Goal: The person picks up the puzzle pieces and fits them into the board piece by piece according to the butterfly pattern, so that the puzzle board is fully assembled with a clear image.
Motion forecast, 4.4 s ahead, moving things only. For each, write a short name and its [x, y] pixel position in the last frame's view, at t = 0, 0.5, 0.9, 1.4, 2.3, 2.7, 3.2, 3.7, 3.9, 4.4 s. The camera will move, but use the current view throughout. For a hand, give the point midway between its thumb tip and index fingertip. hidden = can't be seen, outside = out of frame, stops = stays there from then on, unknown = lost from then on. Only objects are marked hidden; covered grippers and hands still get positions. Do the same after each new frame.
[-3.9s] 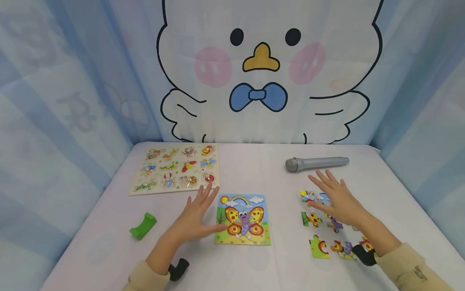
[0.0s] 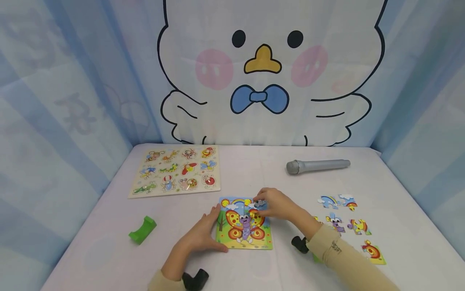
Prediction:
puzzle piece with sun: [251, 206] [236, 207] [230, 206] stops
right hand: [256, 206] [241, 207] [235, 206] [233, 207] [232, 207] [235, 204] [254, 198] [285, 196] [301, 197] [325, 200]

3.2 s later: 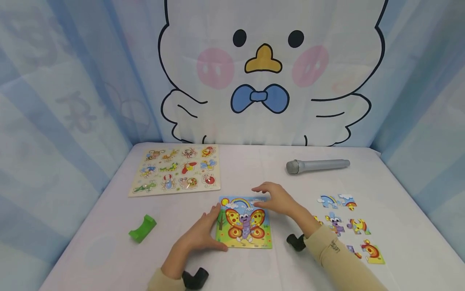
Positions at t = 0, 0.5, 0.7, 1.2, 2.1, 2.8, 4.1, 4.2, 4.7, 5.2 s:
puzzle piece with rainbow: [328, 200] [328, 200] [328, 200] [328, 200] [328, 201] [320, 199] [263, 205] [258, 205] [245, 207] [242, 205]
right hand: [254, 197] [285, 195] [301, 197] [325, 200] [332, 202] [323, 202] [265, 206] [261, 206] [248, 207] [244, 208]

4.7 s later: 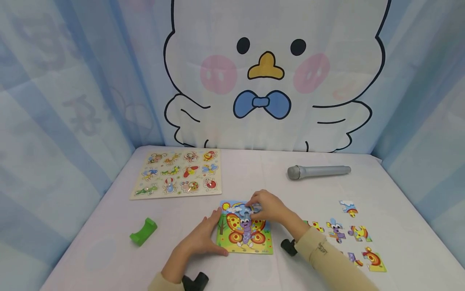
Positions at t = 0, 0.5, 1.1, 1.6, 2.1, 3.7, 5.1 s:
right hand: [249, 212] [245, 212] [245, 212] [245, 213] [245, 213] [297, 201] [350, 206]

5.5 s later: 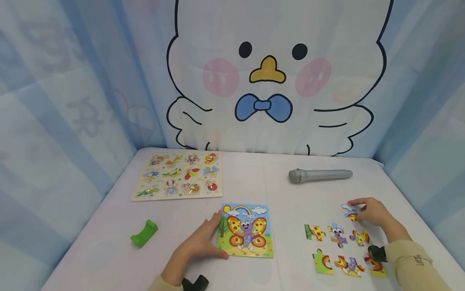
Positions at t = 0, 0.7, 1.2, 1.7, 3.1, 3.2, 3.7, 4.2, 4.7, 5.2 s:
puzzle piece with cloud and wing tip: [351, 211] [350, 211] [335, 210] [313, 210] [266, 214] [264, 214] [261, 214] stops
right hand: [352, 210] [351, 211] [336, 210] [313, 209] [269, 212] [266, 212] [260, 214] [259, 216] [260, 216] [264, 210]

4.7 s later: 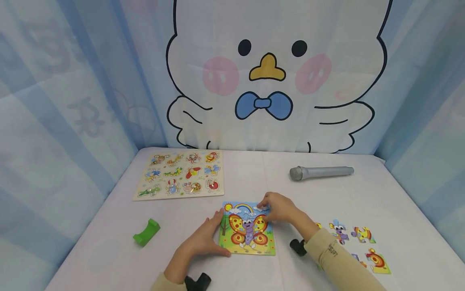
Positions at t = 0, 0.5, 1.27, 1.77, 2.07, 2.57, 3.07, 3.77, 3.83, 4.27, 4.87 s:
puzzle piece with tree and wing: [315, 230] [315, 230] [315, 230] [315, 230] [315, 230] [317, 229] [316, 229] [302, 223] [300, 222] [286, 221] [259, 224]
right hand: [261, 214] [266, 208] [296, 209] [309, 221] [313, 228] [315, 231] [314, 229] [300, 223] [298, 222] [284, 221] [260, 226]

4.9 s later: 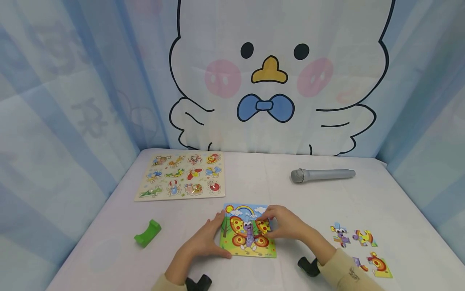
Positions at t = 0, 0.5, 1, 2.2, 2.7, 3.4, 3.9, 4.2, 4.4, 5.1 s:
puzzle piece with tree and wing: [260, 226] [243, 226] [234, 226] stops
right hand: [261, 227] [245, 227] [238, 227] [236, 229] [236, 228] [258, 220] [288, 218] [305, 220] [313, 223] [332, 231]

